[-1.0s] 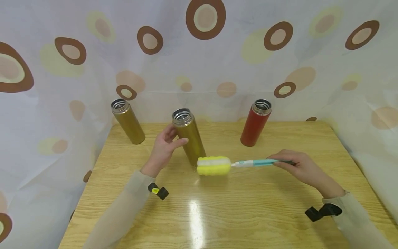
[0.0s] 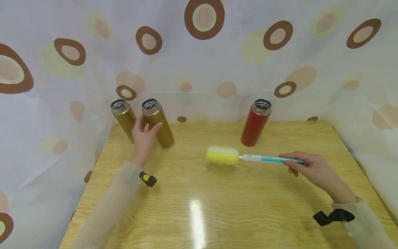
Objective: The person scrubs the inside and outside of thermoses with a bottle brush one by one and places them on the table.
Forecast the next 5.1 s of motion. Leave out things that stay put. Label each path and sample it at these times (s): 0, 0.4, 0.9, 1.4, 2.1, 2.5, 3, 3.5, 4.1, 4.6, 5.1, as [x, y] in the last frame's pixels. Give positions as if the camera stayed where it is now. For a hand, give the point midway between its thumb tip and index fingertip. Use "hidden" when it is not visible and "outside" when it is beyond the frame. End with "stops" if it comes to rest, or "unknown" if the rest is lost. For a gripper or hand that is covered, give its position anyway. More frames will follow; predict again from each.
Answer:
bottle brush with yellow sponge and teal handle: [254, 158] [255, 157] [252, 163] [254, 165] [257, 163] [263, 162] [271, 160] [281, 159] [297, 161] [301, 162] [302, 162]
left hand: [161, 117] [157, 116] [156, 117] [156, 116] [156, 126] [170, 135] [193, 142] [211, 139] [227, 130] [243, 124] [251, 120]
right hand: [284, 158] [286, 159] [286, 162] [287, 160] [290, 157] [296, 152] [304, 147] [314, 143] [329, 141] [334, 141] [335, 141]

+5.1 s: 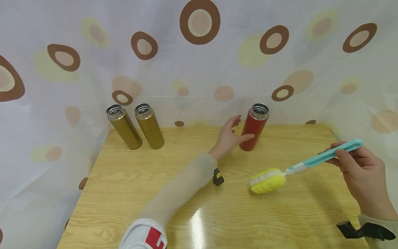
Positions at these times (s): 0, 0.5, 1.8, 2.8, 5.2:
red thermos: [254, 127] [254, 128] [239, 136] [218, 159] [215, 163]
bottle brush with yellow sponge and teal handle: [300, 167] [303, 168] [300, 170] [293, 161] [270, 114]
left hand: [249, 124] [258, 123] [244, 132] [224, 154] [220, 158]
right hand: [333, 146] [336, 148] [334, 150] [330, 142] [318, 87]

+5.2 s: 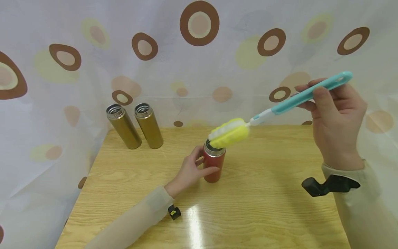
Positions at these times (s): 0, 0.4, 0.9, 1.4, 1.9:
bottle brush with yellow sponge and teal handle: [267, 114] [258, 114] [248, 109] [240, 107] hidden
right hand: [312, 88] [296, 82] [282, 73] [262, 72] unknown

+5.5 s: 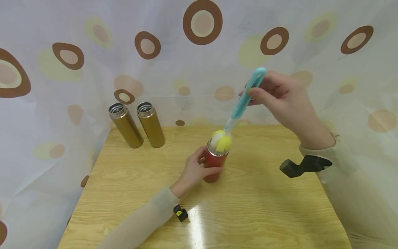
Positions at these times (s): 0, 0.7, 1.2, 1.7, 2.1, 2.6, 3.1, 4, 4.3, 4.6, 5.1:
red thermos: [214, 161] [210, 159] [209, 158] [206, 154] [205, 152] [205, 152] [207, 151] [209, 150] [216, 147] [214, 147] [211, 151]
bottle brush with yellow sponge and teal handle: [234, 120] [237, 120] [237, 121] [237, 121] [237, 124] [238, 128] [238, 130] [236, 133] [228, 138] [225, 140] [223, 146]
left hand: [222, 155] [217, 154] [217, 154] [215, 152] [214, 152] [214, 152] [216, 151] [215, 150] [222, 147] [221, 148] [219, 151]
right hand: [250, 94] [258, 95] [259, 96] [263, 98] [265, 101] [266, 110] [267, 111] [264, 115] [245, 126] [244, 129] [244, 138]

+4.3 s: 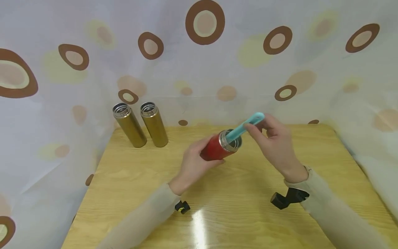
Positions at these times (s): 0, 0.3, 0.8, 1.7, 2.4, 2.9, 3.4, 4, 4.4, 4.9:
red thermos: [218, 147] [217, 147] [213, 150] stops
bottle brush with yellow sponge and teal handle: [230, 138] [228, 140] [226, 146] [226, 146] [231, 142] [225, 146] [227, 145] [234, 141] [226, 147] [226, 146]
left hand: [224, 147] [223, 148] [221, 151] [220, 152] stops
right hand: [247, 127] [246, 129] [246, 138] [251, 137] [262, 128] [254, 134] [256, 132] [266, 127] [255, 134] [258, 132]

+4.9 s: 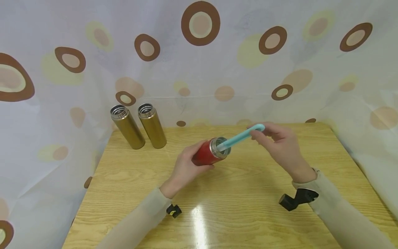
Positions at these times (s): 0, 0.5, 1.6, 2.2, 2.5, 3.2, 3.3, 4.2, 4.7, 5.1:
bottle brush with yellow sponge and teal handle: [223, 146] [224, 146] [225, 146] [232, 143] [226, 147] [233, 144] [232, 145] [228, 146] [225, 150] [225, 147]
right hand: [254, 131] [254, 131] [253, 133] [268, 125] [258, 132] [269, 126] [268, 127] [264, 130] [249, 139] [253, 135]

